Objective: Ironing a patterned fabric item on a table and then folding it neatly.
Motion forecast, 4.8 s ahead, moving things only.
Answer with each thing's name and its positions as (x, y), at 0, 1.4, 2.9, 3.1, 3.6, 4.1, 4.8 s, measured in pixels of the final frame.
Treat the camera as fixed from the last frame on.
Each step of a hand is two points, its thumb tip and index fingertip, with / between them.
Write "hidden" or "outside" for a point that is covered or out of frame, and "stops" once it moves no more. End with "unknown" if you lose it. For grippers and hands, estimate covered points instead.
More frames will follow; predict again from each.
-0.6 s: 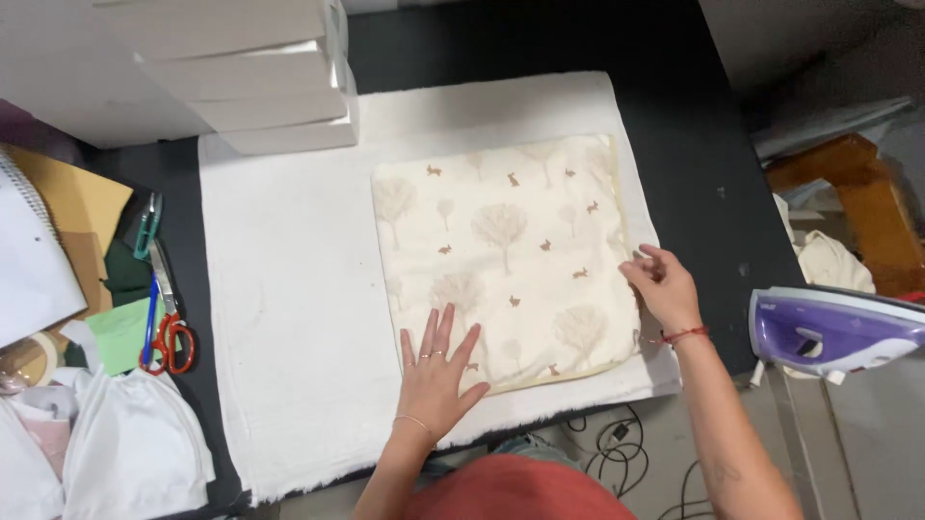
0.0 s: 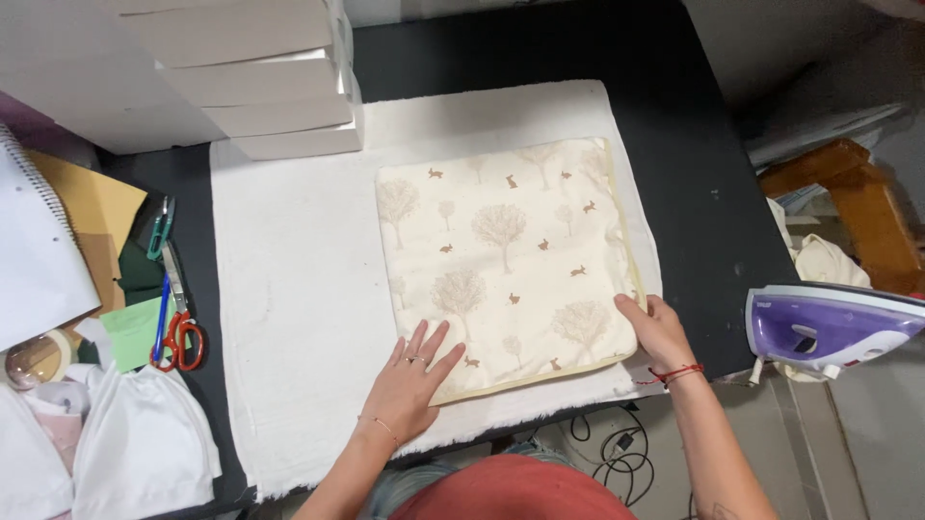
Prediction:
cream cloth with rabbit and tree pattern: (507, 269) (496, 303) (501, 303) (501, 303) (501, 303) (501, 303) (516, 301)
left hand: (423, 397)/(462, 349) (431, 301)/(438, 281) (395, 315)/(383, 325) (388, 322)/(379, 329) (424, 380)/(420, 381) (220, 499)/(224, 485) (411, 289)/(392, 310)
right hand: (620, 299)/(621, 303) (569, 266)/(579, 253) (504, 302)/(502, 268) (544, 287)/(540, 260) (557, 282)/(549, 258) (610, 283)/(614, 265) (593, 248)/(618, 249)

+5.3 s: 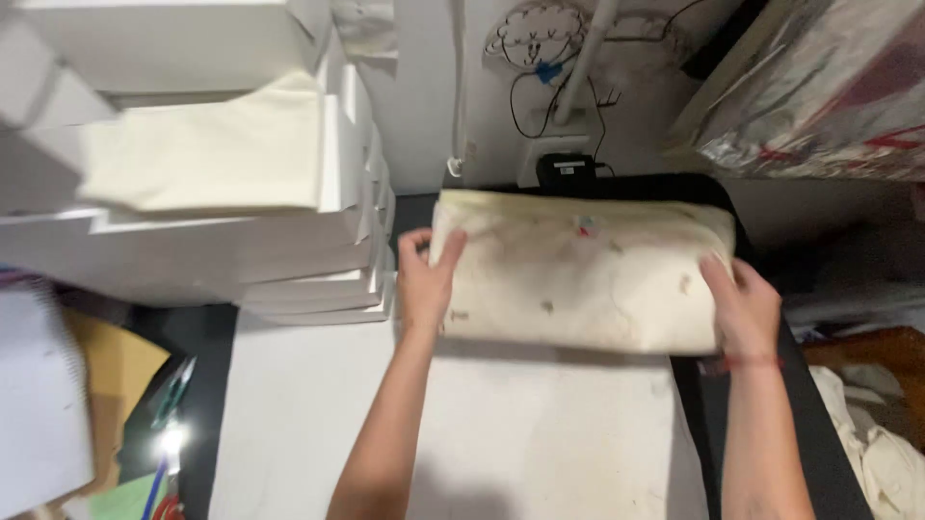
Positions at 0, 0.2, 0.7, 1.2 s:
cream cloth with rabbit and tree pattern: (581, 274) (535, 267) (542, 270) (677, 301)
left hand: (461, 234)/(431, 238) (442, 255)/(417, 223) (469, 255)/(440, 259) (578, 267)/(569, 245)
right hand: (700, 260)/(717, 260) (634, 249)/(650, 248) (640, 282)/(650, 299) (792, 362)/(801, 360)

